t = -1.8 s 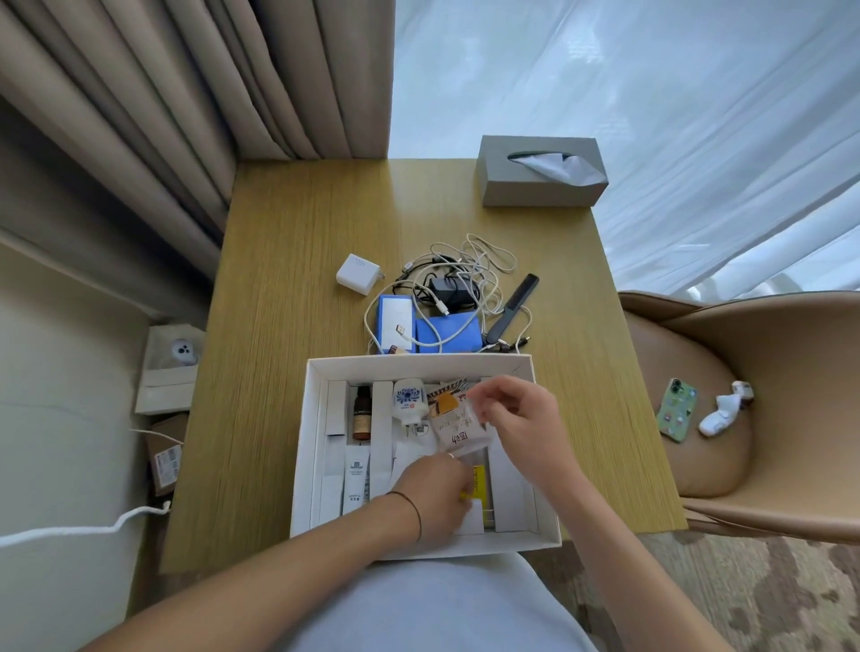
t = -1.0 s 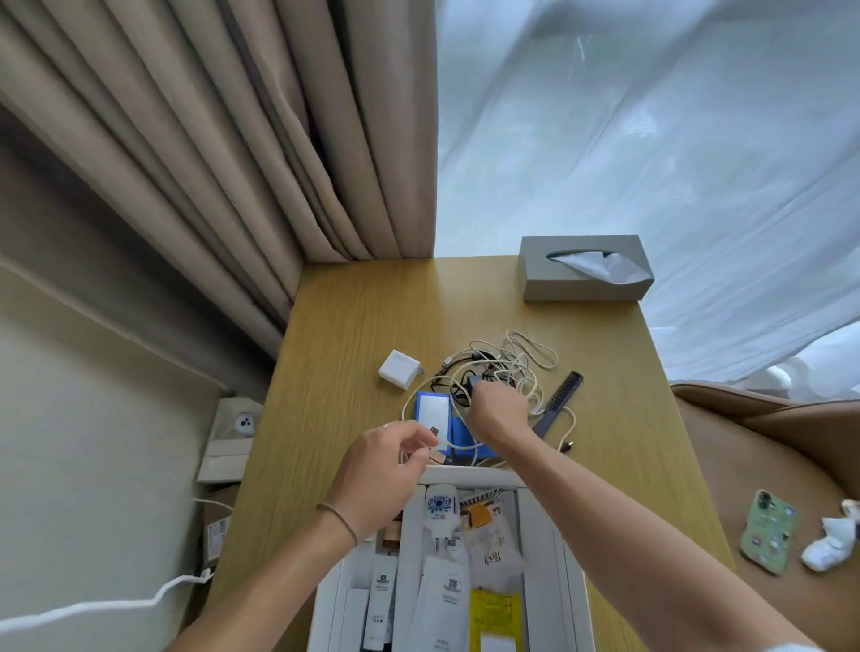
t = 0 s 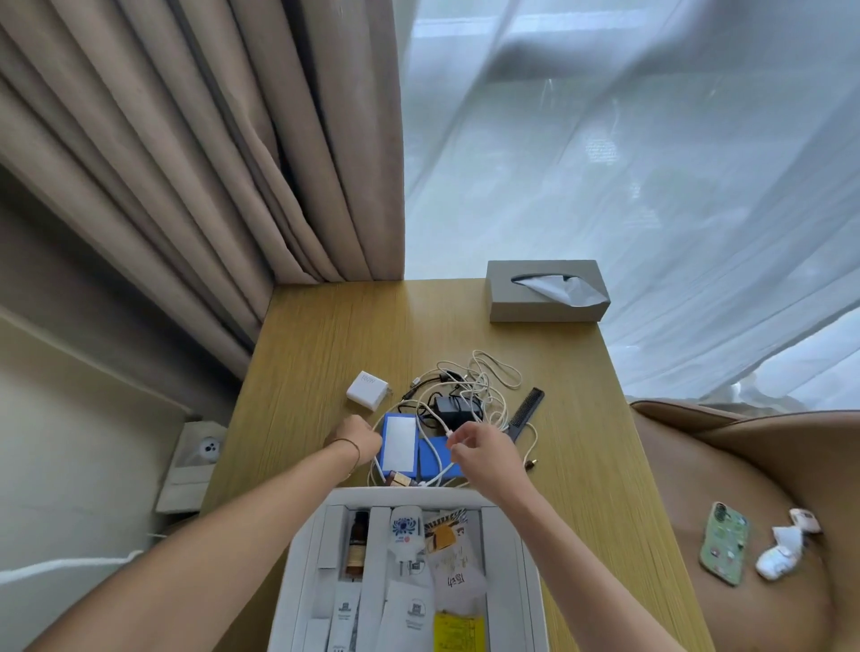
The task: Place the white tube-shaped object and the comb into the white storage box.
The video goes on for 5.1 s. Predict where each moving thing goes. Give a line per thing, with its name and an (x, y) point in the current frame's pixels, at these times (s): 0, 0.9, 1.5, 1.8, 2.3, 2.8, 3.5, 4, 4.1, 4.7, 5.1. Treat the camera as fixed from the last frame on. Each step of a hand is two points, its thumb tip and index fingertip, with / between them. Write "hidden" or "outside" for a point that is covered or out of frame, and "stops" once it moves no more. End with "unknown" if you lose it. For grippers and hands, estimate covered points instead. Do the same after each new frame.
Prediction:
thick white data cable: (423, 410) (401, 381) (248, 291) (195, 407) (149, 402) (310, 421) (279, 374) (354, 403) (366, 413) (353, 448) (378, 478)
left hand: (371, 440)/(374, 441) (408, 372)/(403, 412) (149, 264)/(185, 279) (112, 309)/(153, 315) (93, 329)/(68, 350) (327, 385)/(351, 428) (244, 296)/(267, 320) (388, 446)/(397, 403) (410, 458)/(411, 413) (339, 427)/(376, 450) (389, 465)/(419, 493)
right hand: (456, 443)/(446, 447) (401, 406)/(405, 340) (323, 381)/(315, 383) (260, 444)/(279, 472) (400, 416)/(399, 431) (325, 359)/(316, 312) (391, 480)/(384, 474) (411, 389)/(384, 361) (399, 393)/(382, 369) (348, 517)/(328, 442) (370, 551)/(360, 507)

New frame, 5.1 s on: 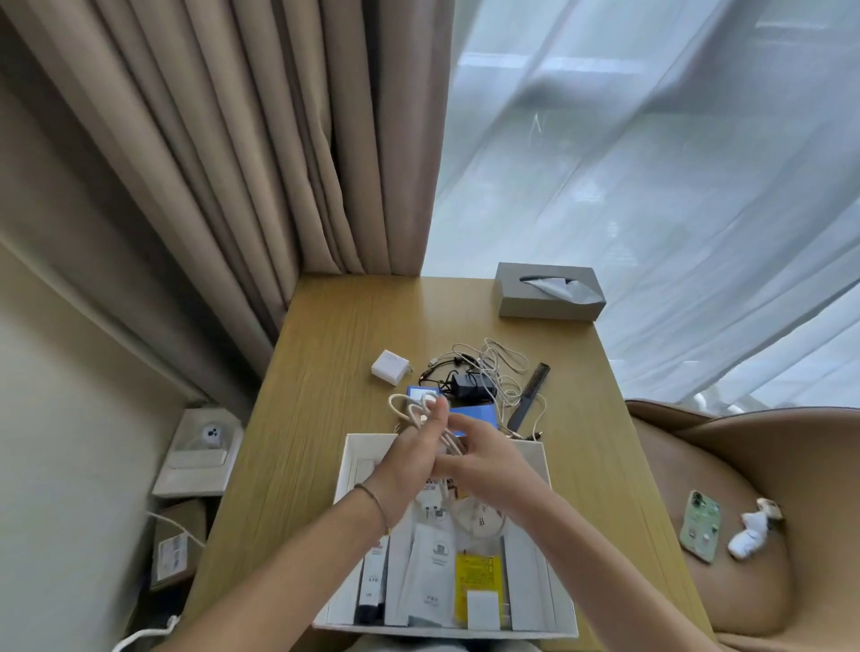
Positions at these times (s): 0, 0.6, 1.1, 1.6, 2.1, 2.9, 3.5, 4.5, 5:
thick white data cable: (423, 417) (405, 536) (400, 579) (436, 541) stops
white charger block: (390, 367) (390, 367) (390, 367) (390, 367) (390, 367) (398, 362) (395, 366) (412, 363) (395, 459)
black comb: (528, 397) (528, 397) (528, 397) (528, 397) (528, 397) (528, 397) (530, 390) (527, 361) (512, 379)
left hand: (441, 397)/(463, 423) (346, 453)/(349, 442) (343, 477)/(340, 458) (352, 454)/(354, 434) (398, 395)/(408, 391) (400, 366)/(394, 348) (404, 369)/(395, 355) (431, 363)/(420, 338) (417, 469)/(404, 424)
right hand: (427, 462)/(417, 430) (437, 552)/(419, 532) (436, 592)/(405, 536) (409, 549)/(405, 484) (462, 410)/(449, 395) (529, 367)/(517, 365) (520, 392)/(531, 406) (519, 371)/(518, 379) (502, 382)/(505, 402)

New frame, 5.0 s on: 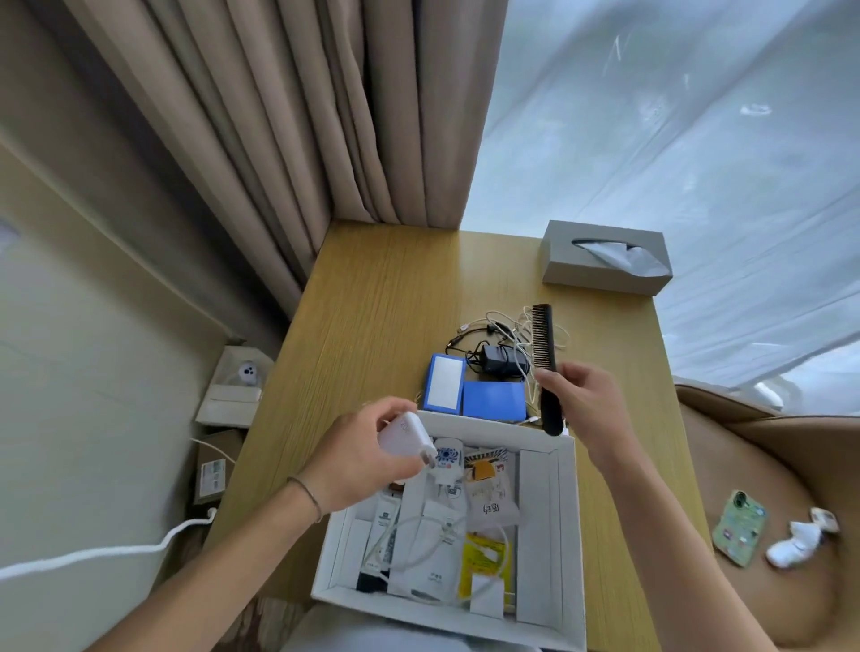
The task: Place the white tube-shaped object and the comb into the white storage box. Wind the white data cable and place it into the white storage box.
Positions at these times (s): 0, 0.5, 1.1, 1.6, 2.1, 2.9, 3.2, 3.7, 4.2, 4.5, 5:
white charger block: (407, 440) (410, 523) (405, 560) (407, 557) (406, 541) stops
black comb: (547, 368) (493, 438) (448, 501) (441, 519) stops
long thin white cable: (519, 333) (519, 333) (519, 333) (519, 333) (519, 333) (519, 333) (519, 333) (531, 341) (556, 328) (594, 345) (474, 251)
left hand: (427, 458)/(419, 406) (413, 551)/(432, 493) (394, 574)/(427, 522) (409, 555)/(425, 519) (440, 445)/(459, 434) (560, 404)/(558, 411) (581, 408)/(557, 404) (586, 386)/(579, 388) (628, 362)/(611, 378) (615, 299)/(615, 332) (448, 175)/(482, 207)
right hand: (535, 370)/(536, 392) (498, 452)/(491, 467) (469, 500)/(463, 525) (464, 511)/(464, 523) (491, 427)/(475, 424) (626, 429)/(612, 422) (621, 458)/(608, 450) (629, 471)/(613, 464) (642, 443)/(629, 432) (636, 368)/(635, 348) (483, 296)/(469, 324)

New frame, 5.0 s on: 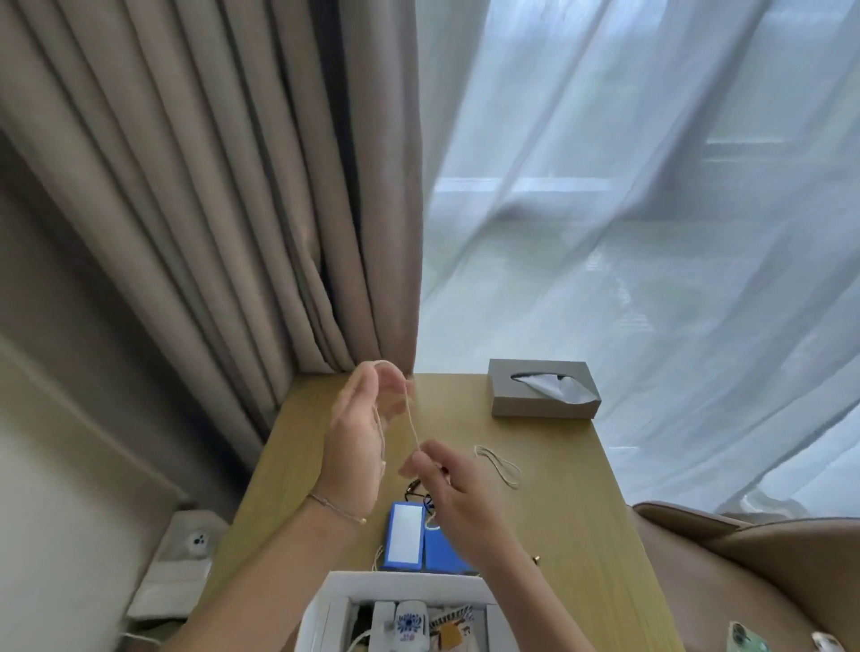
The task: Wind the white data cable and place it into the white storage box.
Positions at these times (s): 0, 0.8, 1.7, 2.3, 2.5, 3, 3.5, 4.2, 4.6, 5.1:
long thin white cable: (408, 410) (378, 443) (346, 434) (375, 523) (360, 433) (384, 526) (386, 556) (368, 455) (378, 505) (385, 527)
left hand: (373, 365)/(401, 387) (394, 442)/(377, 441) (303, 392)/(310, 409) (384, 475)/(362, 533) (338, 397)/(355, 430) (371, 481)/(372, 558) (374, 497)/(395, 621) (354, 441)/(408, 482) (371, 483)/(410, 552) (369, 500)/(440, 552)
right hand: (414, 454)/(406, 479) (410, 460)/(412, 489) (400, 513)/(402, 548) (436, 453)/(431, 485) (388, 505)/(382, 546) (436, 472)/(436, 509) (437, 491)/(441, 529) (400, 543)/(403, 587) (419, 514)/(423, 550) (419, 519)/(417, 545)

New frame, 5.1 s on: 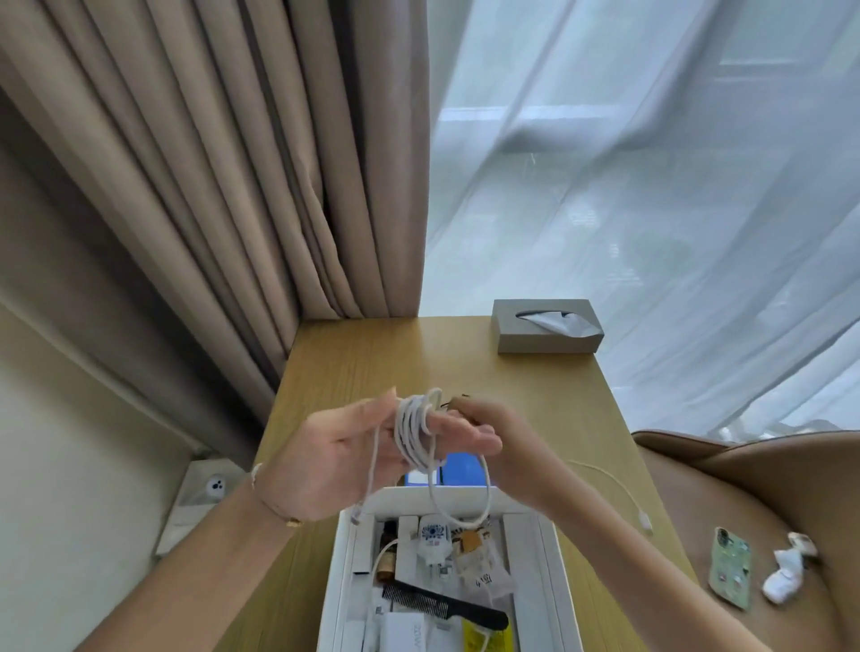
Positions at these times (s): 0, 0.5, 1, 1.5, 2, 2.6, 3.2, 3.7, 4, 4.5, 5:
long thin white cable: (418, 433) (429, 471) (426, 481) (410, 511) (411, 531) (429, 548) (434, 556) (442, 569) (458, 580) (478, 625) (466, 626)
left hand: (413, 393)/(481, 437) (433, 431)/(468, 499) (433, 434)/(450, 515) (429, 447)/(413, 509) (408, 471)/(432, 524) (425, 507)/(455, 524) (439, 499)/(449, 505) (472, 585)/(467, 579) (476, 580)/(463, 600) outside/(482, 594) (488, 553)/(490, 534)
right hand: (449, 425)/(450, 446) (450, 417)/(461, 445) (447, 420)/(455, 450) (428, 449)/(411, 472) (420, 483)/(423, 500) (435, 485)/(446, 514) (433, 485)/(436, 514) (444, 534)/(445, 546) (479, 546)/(472, 541) (514, 549)/(499, 550) (527, 479)/(512, 477)

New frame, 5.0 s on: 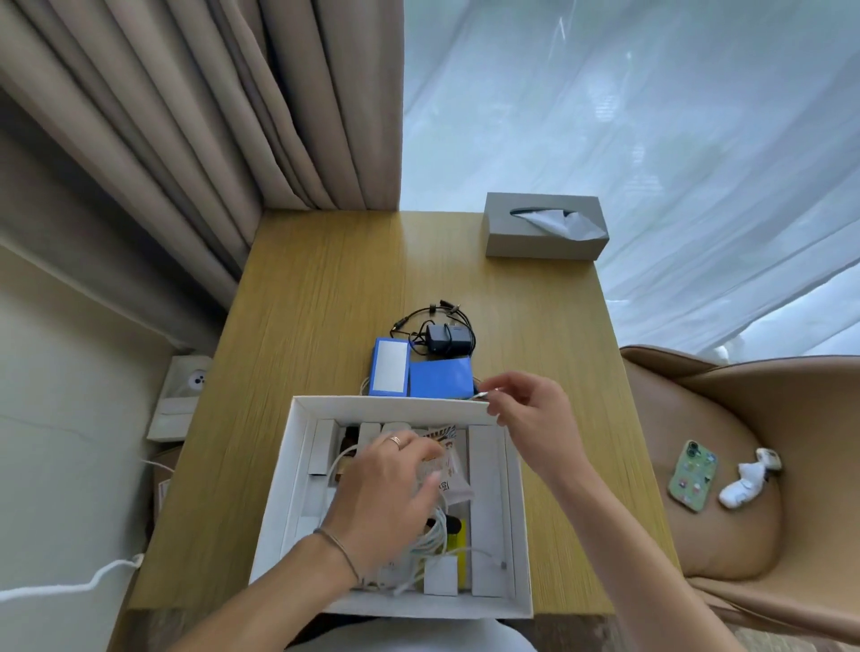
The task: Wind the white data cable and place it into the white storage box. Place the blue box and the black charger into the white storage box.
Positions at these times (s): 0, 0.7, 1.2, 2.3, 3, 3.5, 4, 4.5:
wide blue battery box with black leads: (441, 378) (441, 378) (438, 378) (405, 302) (305, 468) (309, 471) (314, 449) (317, 446)
left hand: (440, 469)/(446, 449) (430, 358)/(438, 355) (396, 356)/(404, 357) (403, 327)/(418, 307) (312, 415)/(333, 440) (294, 451)/(283, 410) (309, 479)/(336, 463) (322, 480)/(341, 461)
right hand: (494, 394)/(476, 392) (493, 386)/(487, 381) (452, 403)/(445, 361) (445, 276)/(440, 262) (329, 455)/(341, 447) (329, 452)/(344, 456) (335, 446)/(349, 455) (384, 454)/(380, 423)

